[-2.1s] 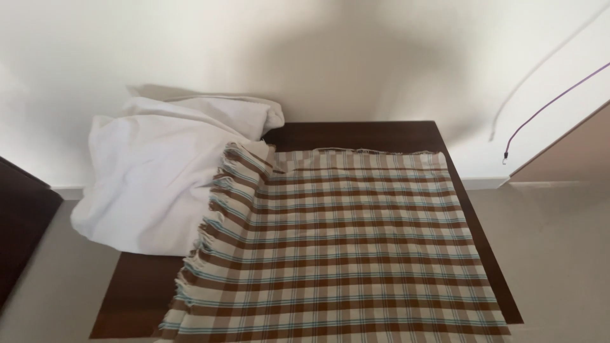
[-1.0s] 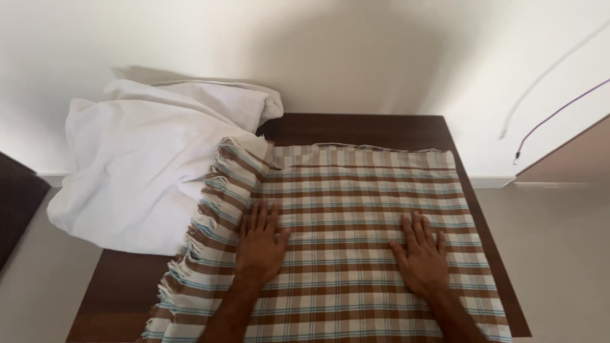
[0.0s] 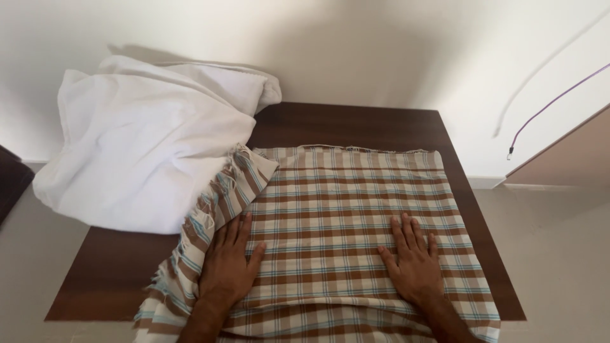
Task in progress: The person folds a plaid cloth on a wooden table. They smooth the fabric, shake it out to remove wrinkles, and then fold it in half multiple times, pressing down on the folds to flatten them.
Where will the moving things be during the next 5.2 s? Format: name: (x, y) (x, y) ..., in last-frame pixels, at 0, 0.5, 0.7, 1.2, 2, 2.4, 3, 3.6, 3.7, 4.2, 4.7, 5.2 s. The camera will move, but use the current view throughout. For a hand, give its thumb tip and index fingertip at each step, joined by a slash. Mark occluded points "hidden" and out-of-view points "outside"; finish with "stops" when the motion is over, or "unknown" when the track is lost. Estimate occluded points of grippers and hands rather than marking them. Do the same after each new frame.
brown and white plaid cloth: (326, 250) (323, 256) (323, 260) (325, 262) (323, 266) (318, 274) (323, 279) (317, 275) (317, 276) (325, 264) (324, 259) (324, 251)
left hand: (263, 242)/(245, 212) (251, 256)/(235, 236) (251, 260)/(236, 251) (307, 259)/(305, 232) (301, 242)/(283, 209) (295, 260)/(276, 226) (300, 250)/(293, 224) (296, 251)/(280, 220) (295, 252)/(279, 223) (367, 239)/(364, 208) (324, 216)/(315, 188) (354, 210)/(350, 185)
right hand: (381, 248)/(396, 218) (375, 256)/(389, 225) (374, 257)/(389, 225) (375, 253)/(392, 228) (386, 248)/(409, 223) (389, 276)/(411, 242) (421, 255)/(440, 237) (424, 254)/(446, 231) (429, 255)/(452, 232) (369, 232)/(375, 203) (406, 216)/(422, 191) (381, 199)/(395, 174)

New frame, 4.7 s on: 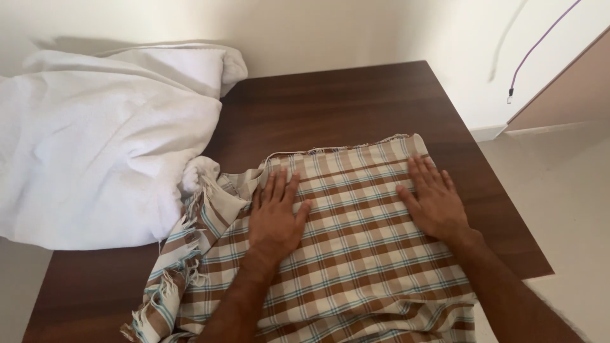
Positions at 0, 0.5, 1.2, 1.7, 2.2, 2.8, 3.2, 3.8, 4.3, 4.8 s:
brown and white plaid cloth: (316, 250) (315, 241) (318, 238) (310, 244) (319, 253) (315, 258) (315, 246) (317, 234) (316, 232) (313, 228)
left hand: (309, 202)/(296, 173) (342, 190)/(333, 164) (316, 171)/(306, 145) (313, 173)/(301, 143) (317, 217)/(298, 186) (313, 211)/(296, 180) (311, 200)/(293, 171) (306, 187)/(289, 158) (305, 184)/(288, 156) (303, 180)/(287, 152)
right hand: (400, 188)/(413, 158) (370, 173)/(382, 143) (393, 156)/(408, 132) (384, 156)/(405, 133) (410, 217)/(419, 184) (406, 216)/(421, 182) (401, 204)/(415, 172) (394, 189)/(408, 157) (391, 186)/(407, 154) (390, 184)/(404, 152)

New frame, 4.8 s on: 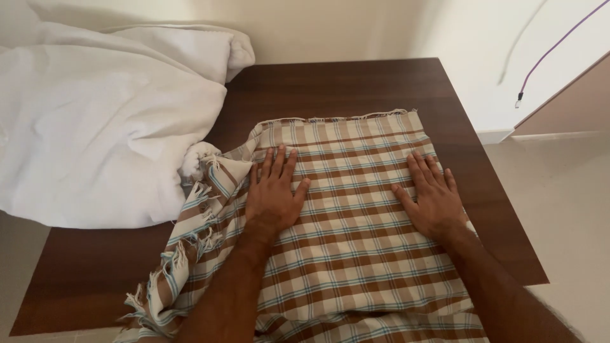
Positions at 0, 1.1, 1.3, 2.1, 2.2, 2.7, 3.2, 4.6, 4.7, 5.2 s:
brown and white plaid cloth: (315, 229) (315, 227) (316, 226) (317, 222) (318, 222) (315, 220) (317, 219) (324, 220) (326, 221) (320, 212)
left hand: (307, 180)/(292, 149) (306, 178)/(290, 147) (307, 177)/(291, 146) (305, 171)/(291, 140) (306, 171)/(291, 140) (306, 171)/(290, 140) (323, 190)/(316, 164) (293, 199)/(273, 173) (293, 199)/(271, 173) (320, 184)/(313, 158)
right hand: (396, 188)/(413, 156) (395, 185)/(412, 152) (395, 183)/(413, 151) (393, 178)/(412, 147) (393, 176)/(412, 146) (394, 175)/(412, 145) (385, 170)/(400, 143) (422, 188)/(442, 162) (423, 188)/(443, 161) (361, 179)/(366, 151)

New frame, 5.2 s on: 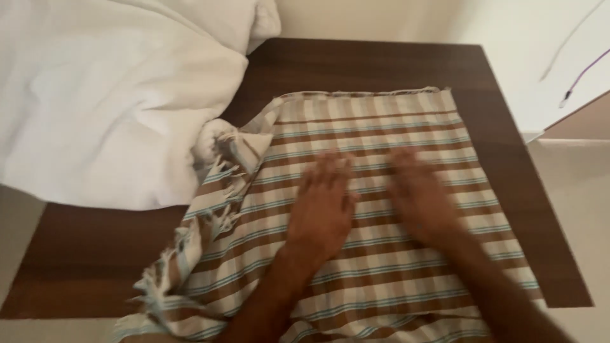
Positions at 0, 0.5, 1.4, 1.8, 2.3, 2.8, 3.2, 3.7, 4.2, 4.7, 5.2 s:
brown and white plaid cloth: (341, 217) (334, 206) (336, 217) (335, 218) (345, 234) (348, 235) (346, 238) (350, 245) (344, 250) stops
left hand: (345, 187)/(337, 157) (335, 144)/(321, 115) (325, 150)/(308, 119) (321, 151)/(310, 126) (374, 234)/(358, 197) (368, 237)/(352, 198) (359, 239)/(330, 200) (381, 257)/(365, 218) (362, 263)/(345, 222) (370, 248)/(339, 216) (394, 247)/(379, 210)
right hand: (390, 185)/(396, 153) (386, 137)/(401, 111) (467, 165)/(487, 145) (472, 167)/(483, 146) (405, 228)/(411, 192) (462, 221)/(478, 191) (448, 220)/(462, 195) (419, 253)/(432, 212) (467, 255)/(483, 220) (473, 241)/(497, 217) (423, 246)/(434, 210)

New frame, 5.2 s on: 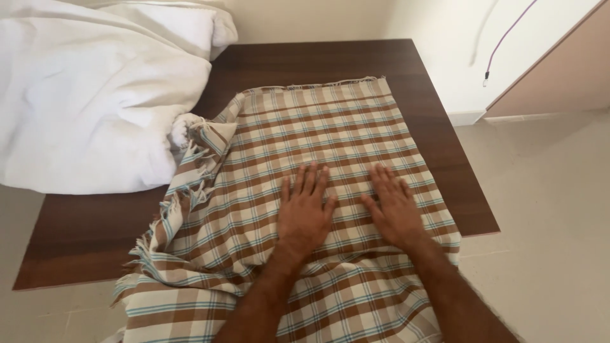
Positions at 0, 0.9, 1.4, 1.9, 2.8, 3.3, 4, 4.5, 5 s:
brown and white plaid cloth: (301, 206) (306, 207) (304, 207) (303, 206) (302, 209) (305, 205) (304, 200) (303, 190) (309, 182)
left hand: (335, 195)/(325, 168) (325, 196)/(311, 169) (341, 192)/(324, 170) (340, 195)/(328, 167) (293, 191)/(276, 164) (301, 198)/(292, 173) (288, 178)/(271, 152) (283, 162)/(265, 137) (281, 149)/(263, 124)
right hand: (363, 195)/(372, 168) (407, 188)/(426, 166) (387, 188)/(401, 163) (378, 195)/(391, 167) (402, 192)/(420, 170) (408, 190)/(427, 167) (387, 181)/(401, 157) (379, 162)/(392, 139) (374, 150)/(386, 127)

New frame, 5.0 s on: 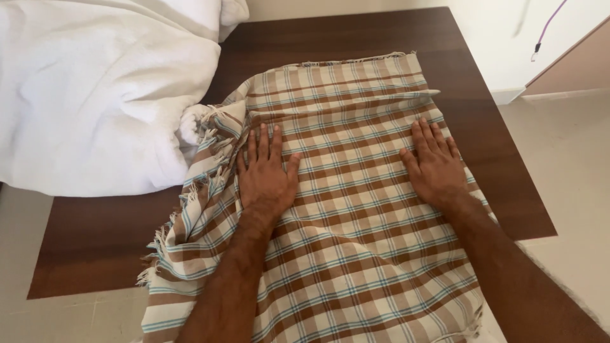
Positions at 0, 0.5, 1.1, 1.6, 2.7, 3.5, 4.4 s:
brown and white plaid cloth: (329, 191) (326, 181) (327, 179) (325, 178) (323, 184) (329, 189) (337, 188)
left hand: (297, 155)/(275, 126) (297, 147)/(275, 117) (322, 146)/(289, 121) (311, 183)/(294, 150) (358, 163)/(339, 134) (333, 170)/(307, 141) (345, 192)/(317, 161)
right hand: (404, 151)/(418, 124) (398, 139)/(412, 111) (395, 135)/(412, 107) (398, 133)/(414, 105) (388, 152)/(403, 124) (423, 154)/(444, 129) (451, 148)/(474, 126)

